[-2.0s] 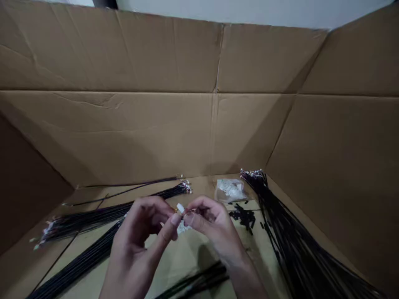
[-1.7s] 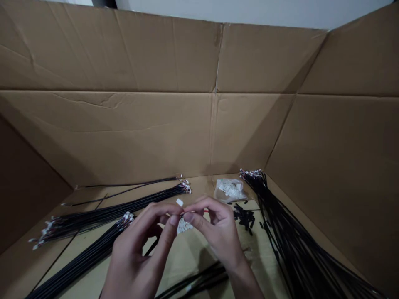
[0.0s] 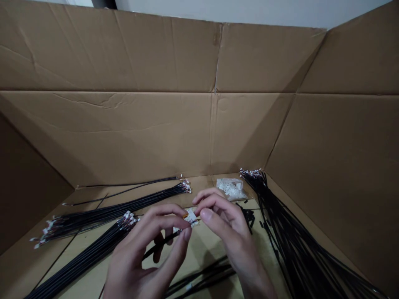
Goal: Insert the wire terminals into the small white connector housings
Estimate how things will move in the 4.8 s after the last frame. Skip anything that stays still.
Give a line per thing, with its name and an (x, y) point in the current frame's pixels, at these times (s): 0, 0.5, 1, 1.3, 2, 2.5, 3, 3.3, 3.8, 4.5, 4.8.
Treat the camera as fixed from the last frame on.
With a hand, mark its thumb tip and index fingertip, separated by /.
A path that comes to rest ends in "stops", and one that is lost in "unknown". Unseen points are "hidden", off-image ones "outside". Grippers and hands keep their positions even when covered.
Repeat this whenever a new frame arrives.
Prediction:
small white connector housing: (196, 213) (200, 223) (199, 225) (199, 223) (195, 225) (198, 221) (189, 216) (187, 212) (179, 207) (186, 209) (183, 204)
black cable with colored wire ends: (163, 242) (168, 243) (167, 243) (166, 240) (164, 238) (165, 243) (158, 245) (163, 235) (168, 229) (182, 226) (180, 225)
left hand: (185, 225)/(187, 234) (179, 234)/(182, 240) (181, 230)/(186, 239) (181, 228)/(186, 236) (180, 226)/(183, 230) (181, 226)/(182, 222) (180, 222)/(180, 225) (180, 214)/(179, 220) (177, 210)/(175, 214) (187, 209)/(186, 216) (183, 210)/(175, 209)
right hand: (197, 213)/(195, 221) (197, 224)/(205, 227) (197, 224)/(203, 225) (197, 223)/(204, 223) (192, 226)/(197, 230) (194, 219)/(195, 227) (185, 221)/(186, 222) (187, 217)/(186, 220) (187, 219)/(189, 222) (193, 209)/(192, 212) (190, 209)/(186, 216)

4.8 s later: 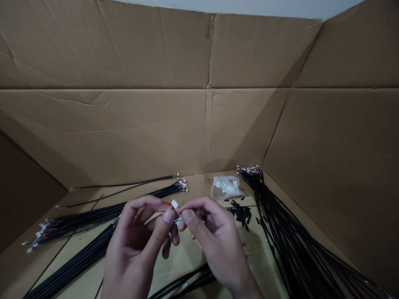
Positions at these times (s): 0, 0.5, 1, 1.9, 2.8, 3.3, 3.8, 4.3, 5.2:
small white connector housing: (175, 204) (171, 205) (191, 216) (188, 226) (185, 224) (187, 220) (189, 223) (189, 224) (181, 222)
black cable with colored wire ends: (171, 226) (149, 246) (164, 244) (158, 244) (151, 240) (159, 234) (160, 236) (160, 238) (153, 239)
left hand: (174, 211)/(167, 210) (171, 219)/(172, 228) (186, 232)/(191, 235) (175, 231)/(178, 243) (181, 225)/(175, 229) (175, 227)/(182, 225) (172, 228)/(180, 231) (175, 225)/(181, 229) (172, 220)/(173, 231)
right hand: (181, 210)/(177, 216) (177, 214)/(172, 222) (190, 210)/(191, 224) (187, 220)/(189, 230) (181, 217)/(183, 231) (185, 213)/(184, 228) (187, 215)/(184, 233) (187, 217)/(187, 236) (178, 231)/(178, 237)

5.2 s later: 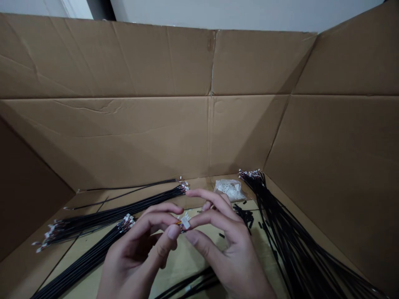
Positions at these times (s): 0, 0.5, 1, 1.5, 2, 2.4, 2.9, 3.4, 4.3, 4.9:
small white connector housing: (185, 223) (172, 210) (183, 208) (180, 214) (179, 216) (176, 212) (181, 212) (179, 214) (177, 210) (195, 217)
black cable with colored wire ends: (160, 238) (154, 251) (158, 248) (158, 252) (156, 253) (163, 249) (159, 249) (158, 249) (155, 254) (171, 248)
left hand: (177, 221)/(177, 231) (170, 229)/(181, 232) (172, 229)/(182, 227) (184, 231)/(180, 231) (178, 230)/(181, 236) (174, 231)/(184, 223) (193, 226)/(189, 220) (179, 225)/(181, 238) (184, 226)/(185, 225) (191, 237)/(195, 243)
right hand: (182, 231)/(183, 236) (185, 210)/(184, 223) (179, 213)/(182, 228) (182, 226)/(178, 225) (186, 225)/(184, 231) (189, 221)/(192, 229) (197, 223)/(193, 233) (184, 222)/(187, 233) (187, 215)/(187, 223) (195, 211)/(193, 219)

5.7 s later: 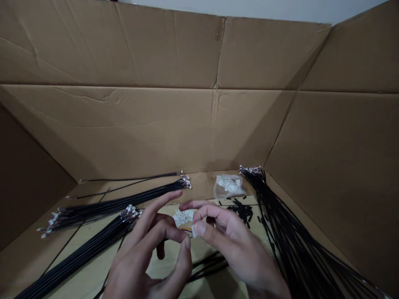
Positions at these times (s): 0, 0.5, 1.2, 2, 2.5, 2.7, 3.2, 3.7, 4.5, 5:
small white connector housing: (194, 231) (193, 231) (192, 232) (192, 223) (186, 220) (185, 221) (190, 219) (185, 211) (186, 208) (188, 206)
black cable with colored wire ends: (175, 230) (174, 230) (173, 231) (166, 235) (164, 229) (164, 229) (166, 227) (161, 226) (162, 223) (161, 233)
left hand: (182, 237)/(179, 248) (182, 235)/(181, 245) (190, 237)/(178, 246) (188, 226)/(185, 233) (180, 216)/(176, 239) (185, 214)/(176, 241) (187, 213)/(182, 238) (184, 206)/(180, 229) (185, 201)/(185, 220) (184, 209)/(186, 216)
right hand: (189, 221)/(191, 227) (189, 221)/(191, 229) (189, 222)/(192, 232) (189, 214)/(185, 218) (184, 220)/(178, 220) (184, 221)/(179, 222) (184, 224)/(187, 221) (182, 214)/(179, 212) (186, 207)/(186, 208) (186, 207)/(188, 212)

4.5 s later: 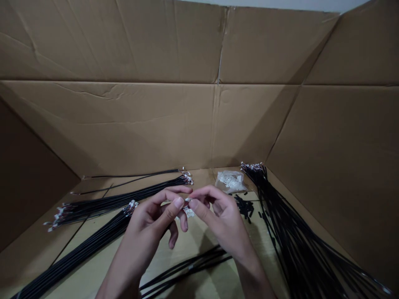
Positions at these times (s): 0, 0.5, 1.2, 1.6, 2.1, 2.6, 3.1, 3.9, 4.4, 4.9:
small white connector housing: (188, 202) (190, 200) (194, 209) (193, 209) (194, 209) (196, 209) (198, 213) (189, 200) (189, 198) (188, 194)
black cable with colored wire ends: (165, 216) (164, 226) (173, 244) (174, 245) (176, 241) (178, 235) (178, 238) (167, 215) stops
left hand: (187, 195)/(187, 214) (186, 203)/(188, 210) (189, 220)/(194, 223) (191, 220)/(190, 219) (187, 216)/(193, 220) (192, 214)/(197, 221) (195, 214)/(198, 225) (196, 216)/(187, 216) (181, 207)/(181, 215) (179, 205)/(182, 209)
right hand: (188, 201)/(188, 202) (188, 201)/(191, 206) (194, 205)/(201, 215) (194, 206)/(201, 217) (194, 206)/(200, 220) (198, 208)/(204, 219) (197, 212)/(205, 226) (191, 201)/(194, 212) (191, 207)/(192, 201) (193, 200)/(193, 209)

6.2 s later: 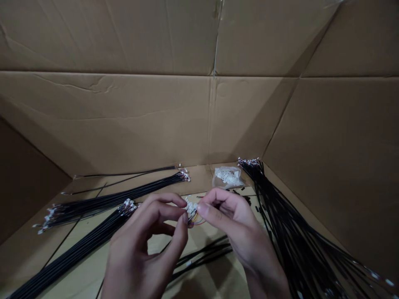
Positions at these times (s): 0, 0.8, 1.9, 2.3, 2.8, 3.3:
small white connector housing: (195, 207) (187, 208) (185, 208) (185, 210) (193, 200) (193, 200)
black cable with colored wire ends: (168, 245) (162, 248) (161, 243) (161, 241) (164, 239) (170, 236)
left hand: (186, 218)/(186, 227) (184, 217)/(181, 231) (185, 214)/(186, 227) (185, 213)/(185, 227) (187, 221)/(192, 222) (191, 220)/(198, 217)
right hand: (192, 204)/(197, 213) (185, 206)/(191, 214) (184, 205)/(191, 216) (183, 206)/(190, 218) (189, 198)/(194, 207) (190, 196)/(193, 204)

